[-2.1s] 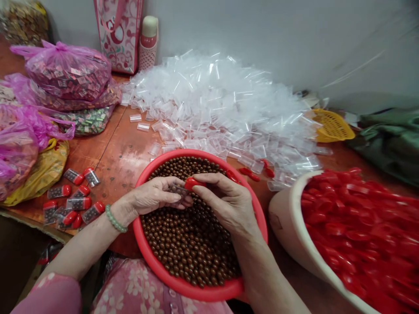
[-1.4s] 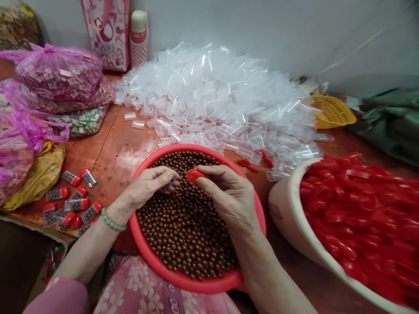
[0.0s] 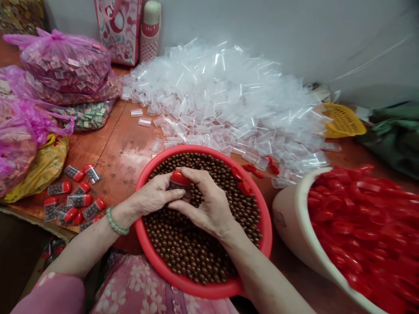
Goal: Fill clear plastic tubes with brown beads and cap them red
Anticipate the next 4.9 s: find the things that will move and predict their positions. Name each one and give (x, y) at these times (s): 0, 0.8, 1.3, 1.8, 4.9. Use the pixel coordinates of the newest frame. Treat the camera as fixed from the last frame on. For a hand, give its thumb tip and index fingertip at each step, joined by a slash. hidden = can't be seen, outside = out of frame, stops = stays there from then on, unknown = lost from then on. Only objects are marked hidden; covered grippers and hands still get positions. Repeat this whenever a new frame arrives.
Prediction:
clear plastic tube: (177, 187) (173, 201) (188, 219) hidden hidden
red plastic cap: (179, 178) (176, 186) (189, 201) hidden hidden
left hand: (194, 194)/(196, 187) (179, 169)/(190, 191) (184, 185)/(186, 201) (67, 192)/(71, 193) (188, 144)/(187, 134)
right hand: (170, 202)/(178, 173) (166, 208)/(173, 173) (172, 217)/(180, 192) (179, 206)/(179, 193) (257, 167)/(255, 167)

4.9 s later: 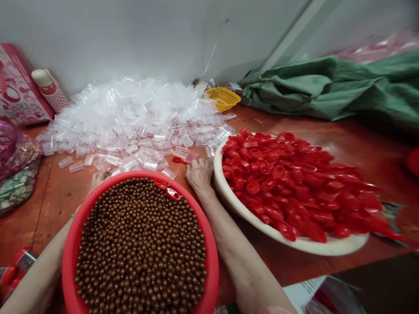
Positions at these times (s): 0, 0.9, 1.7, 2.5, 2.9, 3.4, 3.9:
clear plastic tube: hidden hidden (119, 251) (105, 254) (106, 240) hidden hidden
clear plastic tube: hidden hidden (131, 243) (128, 244) (121, 243) (110, 244) hidden
clear plastic tube: hidden hidden (122, 256) (111, 283) stops
left hand: (118, 181)/(115, 172) (91, 191)/(89, 186) (139, 260)/(132, 233) (107, 259)/(116, 239) (104, 255)/(108, 224) (93, 244)/(105, 238) (113, 223)/(120, 226)
right hand: (188, 166)/(188, 167) (185, 170)/(182, 171) (238, 214)/(238, 213) (146, 242)/(142, 235) (131, 243)/(127, 235) (123, 243)/(123, 242) (134, 214)/(135, 216)

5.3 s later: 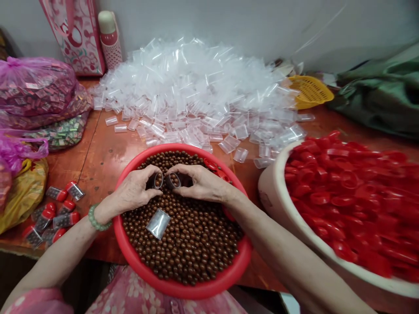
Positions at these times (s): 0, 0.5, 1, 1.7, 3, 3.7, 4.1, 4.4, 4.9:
clear plastic tube: (156, 181) (156, 175) (155, 175) (161, 185) (161, 187) (159, 193) stops
red plastic cap: hidden hidden (229, 206) (223, 190) (184, 180) (170, 184) (167, 187) (174, 189) (174, 186)
left hand: (161, 192)/(163, 177) (166, 192)/(163, 174) (167, 192)/(161, 174) (164, 193)/(172, 179) (166, 199)/(170, 198) (168, 204)/(169, 202) (167, 202)/(168, 202) (166, 202)/(169, 200) (166, 201)/(170, 197)
right hand: (177, 189)/(165, 179) (178, 189)/(171, 187) (227, 195)/(227, 195) (210, 199)/(203, 185) (183, 187)/(174, 177) (172, 188)/(164, 180) (169, 193)/(160, 187) (175, 194)/(168, 188) (177, 192)/(168, 185)

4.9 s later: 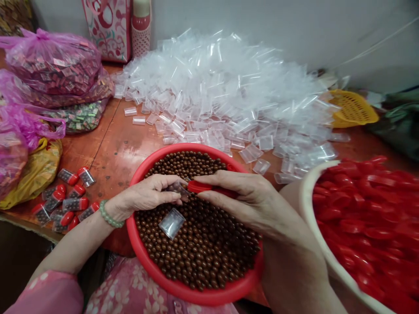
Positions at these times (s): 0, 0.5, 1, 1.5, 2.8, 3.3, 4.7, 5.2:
clear plastic tube: (178, 188) (179, 189) (177, 181) (182, 189) (167, 187) (167, 184) (162, 192) (136, 202)
red plastic cap: (198, 186) (201, 190) (202, 174) (191, 179) (176, 181) (172, 175) (164, 179) (138, 187)
left hand: (187, 200)/(191, 197) (186, 199)/(193, 195) (173, 203)/(193, 178) (187, 200)/(196, 193) (180, 173)/(178, 171) (173, 155)/(183, 180) (169, 167)/(180, 174) (137, 168)/(157, 170)
right hand: (202, 193)/(192, 184) (203, 197)/(192, 193) (203, 180)/(194, 172) (195, 175)/(186, 178) (177, 190)/(172, 177) (181, 180)/(176, 171) (160, 197)/(163, 167) (167, 206)/(165, 176)

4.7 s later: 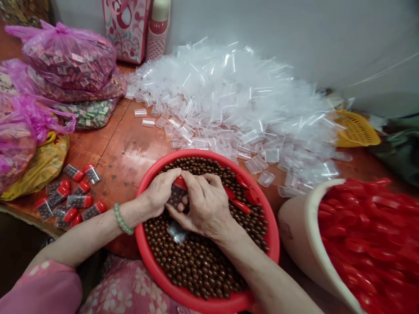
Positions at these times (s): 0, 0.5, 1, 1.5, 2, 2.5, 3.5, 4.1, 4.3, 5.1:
clear plastic tube: (176, 195) (153, 201) (140, 194) (105, 197) (79, 199) stops
clear plastic tube: (177, 232) (177, 232) (177, 232) (186, 249) (205, 231) (204, 226) (202, 215) (190, 215) (202, 221) (202, 221)
red plastic cap: (180, 182) (155, 185) (139, 179) (84, 175) (88, 188) stops
red plastic cap: (236, 201) (236, 201) (236, 201) (236, 201) (236, 201) (236, 201) (236, 201) (236, 201) (236, 196) (213, 220)
left hand: (182, 170)/(192, 178) (152, 169)/(171, 173) (128, 159)/(150, 168) (91, 182)/(94, 177) (147, 203)/(150, 187) (186, 234)/(179, 200) (191, 220)/(194, 210) (193, 223)/(197, 216) (199, 226)/(205, 221) (208, 233)/(211, 219)
right hand: (170, 200)/(178, 170) (178, 210)/(180, 179) (176, 224)/(181, 216) (190, 254)/(175, 240) (217, 234)/(202, 231) (191, 228)/(177, 222) (196, 223)/(192, 205) (241, 209)/(239, 207) (247, 207)/(243, 199) (234, 233)/(235, 247)

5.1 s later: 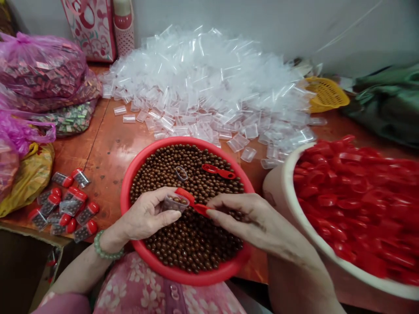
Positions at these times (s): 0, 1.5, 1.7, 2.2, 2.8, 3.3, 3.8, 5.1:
clear plastic tube: (174, 203) (160, 192) (157, 190) (155, 190) (158, 188) (159, 190) stops
red plastic cap: (192, 202) (180, 189) (175, 194) (169, 204) (160, 199) (185, 175) (167, 171) (173, 178)
left hand: (184, 214)/(188, 201) (177, 206)/(169, 190) (176, 202)/(167, 189) (175, 199)/(167, 189) (163, 209)/(170, 186) (161, 210)/(170, 182) (165, 200)/(173, 188) (169, 196)/(173, 191)
right hand: (209, 210)/(212, 222) (176, 183)/(179, 180) (178, 193)/(170, 179) (174, 207)/(161, 184) (168, 205)/(157, 193) (183, 178)/(181, 166) (166, 173)/(164, 165) (175, 178)/(168, 173)

